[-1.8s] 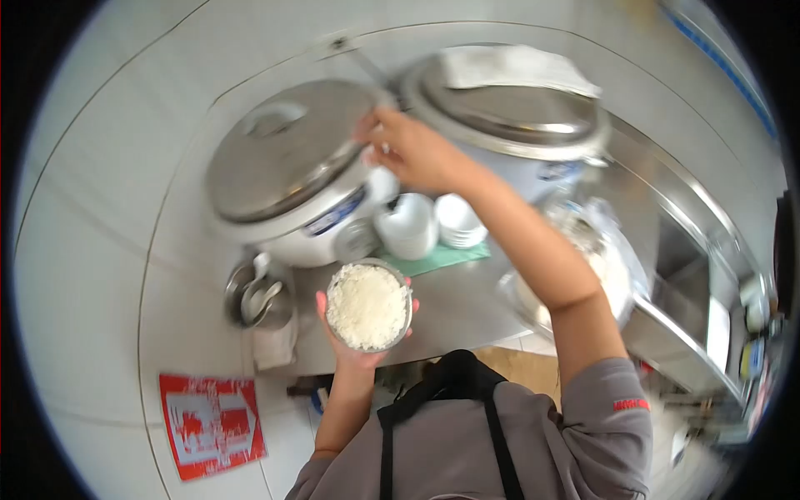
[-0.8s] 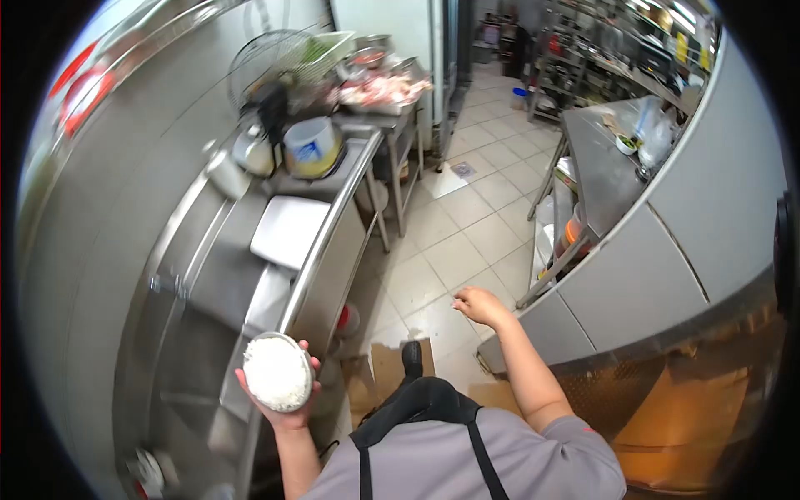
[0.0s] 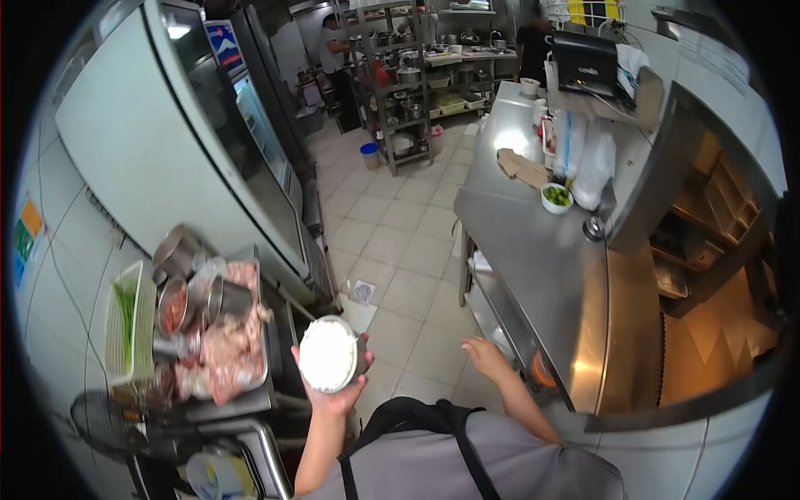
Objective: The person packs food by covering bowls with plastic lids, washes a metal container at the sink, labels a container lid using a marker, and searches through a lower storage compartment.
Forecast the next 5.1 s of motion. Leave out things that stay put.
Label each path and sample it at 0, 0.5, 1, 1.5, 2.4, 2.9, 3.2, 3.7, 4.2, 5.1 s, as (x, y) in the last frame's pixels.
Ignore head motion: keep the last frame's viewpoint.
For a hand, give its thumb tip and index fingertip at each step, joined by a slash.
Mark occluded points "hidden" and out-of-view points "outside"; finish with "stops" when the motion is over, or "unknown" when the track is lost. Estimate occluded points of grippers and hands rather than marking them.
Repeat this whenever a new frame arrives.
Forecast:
small metal rice bowl: (330, 354) (311, 203) (393, 130) (422, 107) (482, 78) (484, 69) (491, 67) (500, 69) (517, 72) (496, 72)
left hand: (294, 348)/(341, 327) (300, 201)/(318, 191) (378, 124)/(397, 127) (412, 102)/(426, 105) (479, 74)/(489, 79) (481, 66)/(489, 69) (487, 64)/(495, 67) (494, 66)/(499, 69) (512, 67)/(516, 71) (520, 89)/(518, 95)
right hand: (466, 346)/(464, 343) (420, 192)/(419, 193) (460, 162)/(462, 165) (456, 124)/(457, 125) (502, 100)/(501, 101) (512, 91)/(513, 91) (525, 89)/(525, 90) (510, 73)/(508, 75) (522, 72)/(520, 74) (499, 72)/(498, 73)

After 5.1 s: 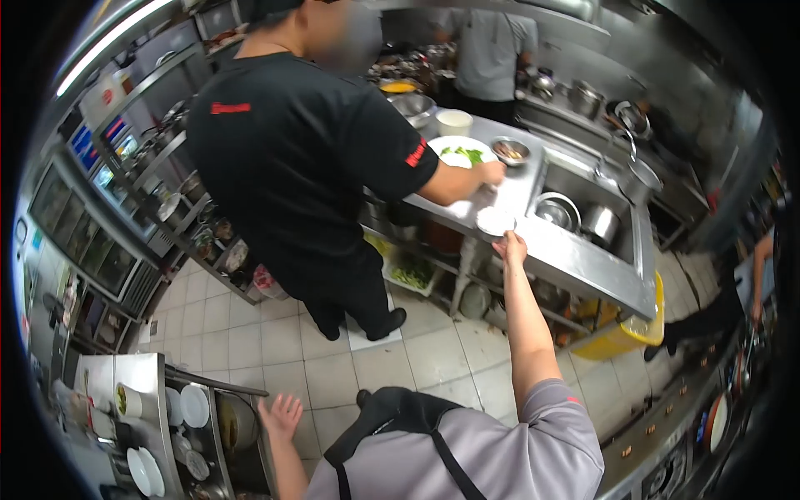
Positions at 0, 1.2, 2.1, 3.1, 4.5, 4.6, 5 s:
white paper bowl of green vegetables: (125, 401) (125, 401) (125, 401) (92, 359) (89, 379) stops
beige cloth: (85, 382) (85, 382) (85, 382) (85, 382) (87, 370) stops
left hand: (258, 399)/(282, 392) (156, 327)/(160, 326) (122, 375)/(126, 377) (95, 354)/(97, 354) (82, 367)/(83, 372) (79, 364)/(81, 369) (77, 356)/(79, 362)
right hand: (505, 230)/(506, 231) (234, 308)/(237, 308) (136, 274)/(138, 272) (91, 336)/(88, 340) (78, 356)/(78, 360) (76, 358)/(77, 363) (75, 364)/(74, 369)

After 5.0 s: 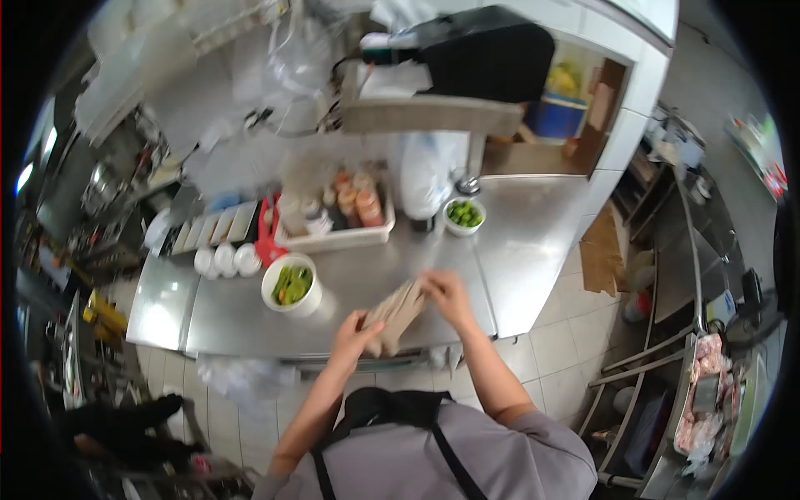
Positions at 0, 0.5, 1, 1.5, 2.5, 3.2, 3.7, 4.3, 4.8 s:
beige cloth: (392, 317) (392, 285) (332, 265) (292, 263) (320, 310) (349, 310) (347, 326) (248, 330) (209, 300)
dark sauce squeeze bottle wrapped in white tissue: (316, 215) (316, 215) (316, 215) (316, 215) (316, 215) (316, 215) (309, 211) (309, 207) (306, 230)
left hand: (381, 322)/(375, 309) (293, 329)/(296, 323) (272, 266)/(279, 267) (275, 267)/(280, 267) (276, 262)/(283, 262) (270, 295)/(260, 288) (341, 336)/(345, 324) (257, 322)/(247, 310) (222, 291)/(211, 283)
right hand: (423, 287)/(426, 270) (386, 273)/(390, 262) (297, 243)/(302, 239) (290, 269)/(286, 265) (323, 291)/(320, 287) (333, 281)/(337, 271) (299, 227)/(315, 206) (301, 219)/(302, 188) (305, 246)/(294, 236)

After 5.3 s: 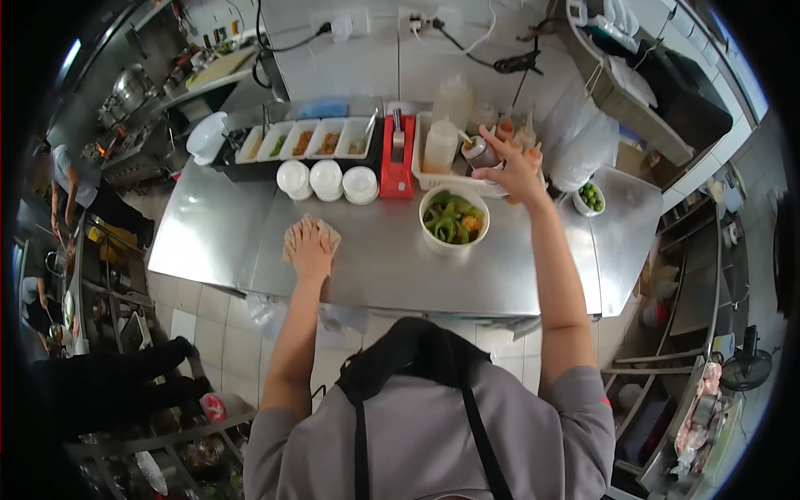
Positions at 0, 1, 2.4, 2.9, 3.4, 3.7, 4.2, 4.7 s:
clear round plastic lid: hidden hidden (331, 177) (284, 202) (251, 222) (417, 214) (454, 214) (458, 217)
right hand: (478, 177)/(484, 131) (543, 151)/(564, 132) (297, 120)/(300, 117) unknown

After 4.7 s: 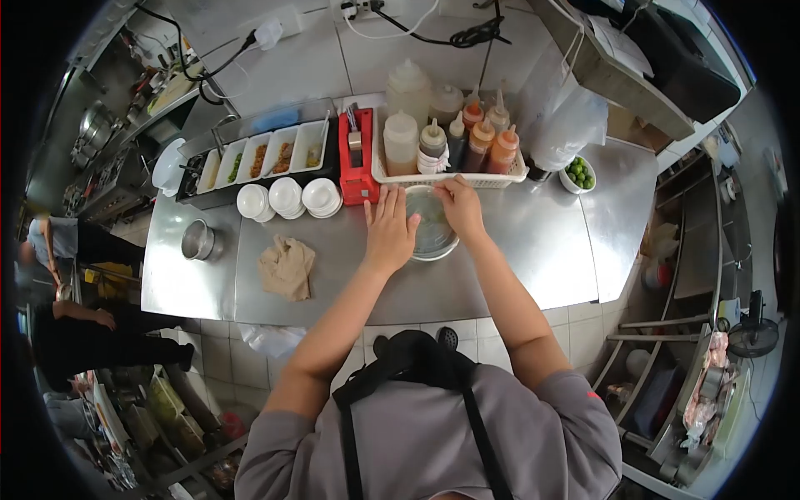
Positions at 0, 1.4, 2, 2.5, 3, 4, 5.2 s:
white paper bowl of green vegetables: (429, 226) (428, 231) (436, 263) (438, 254) stops
clear round plastic lid: (428, 222) (429, 228) (437, 262) (464, 229) (444, 248) (444, 258) (443, 255)
left hand: (416, 215)/(400, 189) (439, 273)/(445, 249) (426, 231)/(425, 216) (420, 207)/(425, 205) (434, 223)/(430, 207) (452, 302)/(468, 268) (475, 288)/(476, 268)
right hand: (437, 192)/(438, 190) (445, 202)/(437, 189) (467, 249)/(477, 252) (510, 208)/(511, 201) (462, 217)/(456, 211) (451, 217)/(443, 217) (461, 222)/(452, 218)

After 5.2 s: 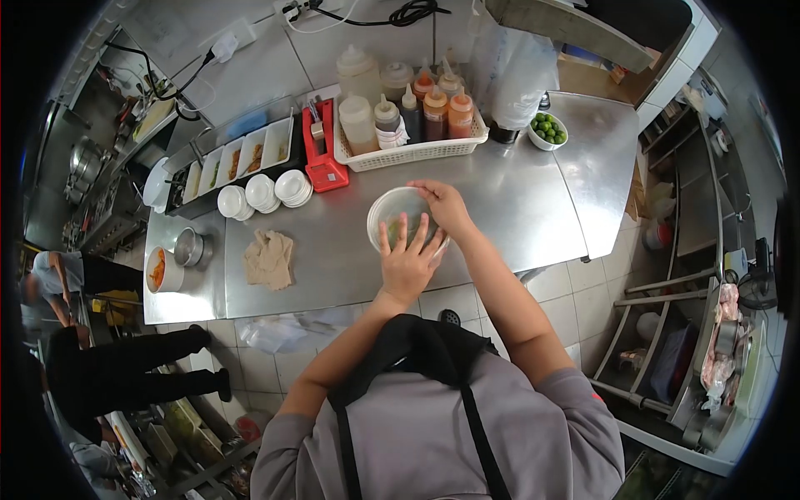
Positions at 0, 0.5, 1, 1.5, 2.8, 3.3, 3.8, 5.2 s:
white paper bowl of green vegetables: (406, 225) (403, 225) (401, 225) (398, 215) (401, 207) (404, 210) (405, 206) (407, 221)
clear round plastic lid: (406, 222) (403, 222) (400, 223) (398, 214) (401, 203) (404, 207) (404, 204) (407, 218)
left hand: (443, 251)/(440, 230) (397, 213)/(377, 189) (379, 187)/(381, 192) (363, 200)/(362, 199) (381, 167)/(390, 171) (383, 168)/(387, 180) (356, 169)/(389, 180) (412, 262)/(431, 224)
right hand: (421, 188)/(413, 185) (420, 192)/(414, 186) (416, 188)/(411, 186) (419, 182)/(415, 181) (405, 167)/(407, 167) (404, 168)/(409, 172) (405, 162)/(407, 158) (403, 179)/(404, 179)

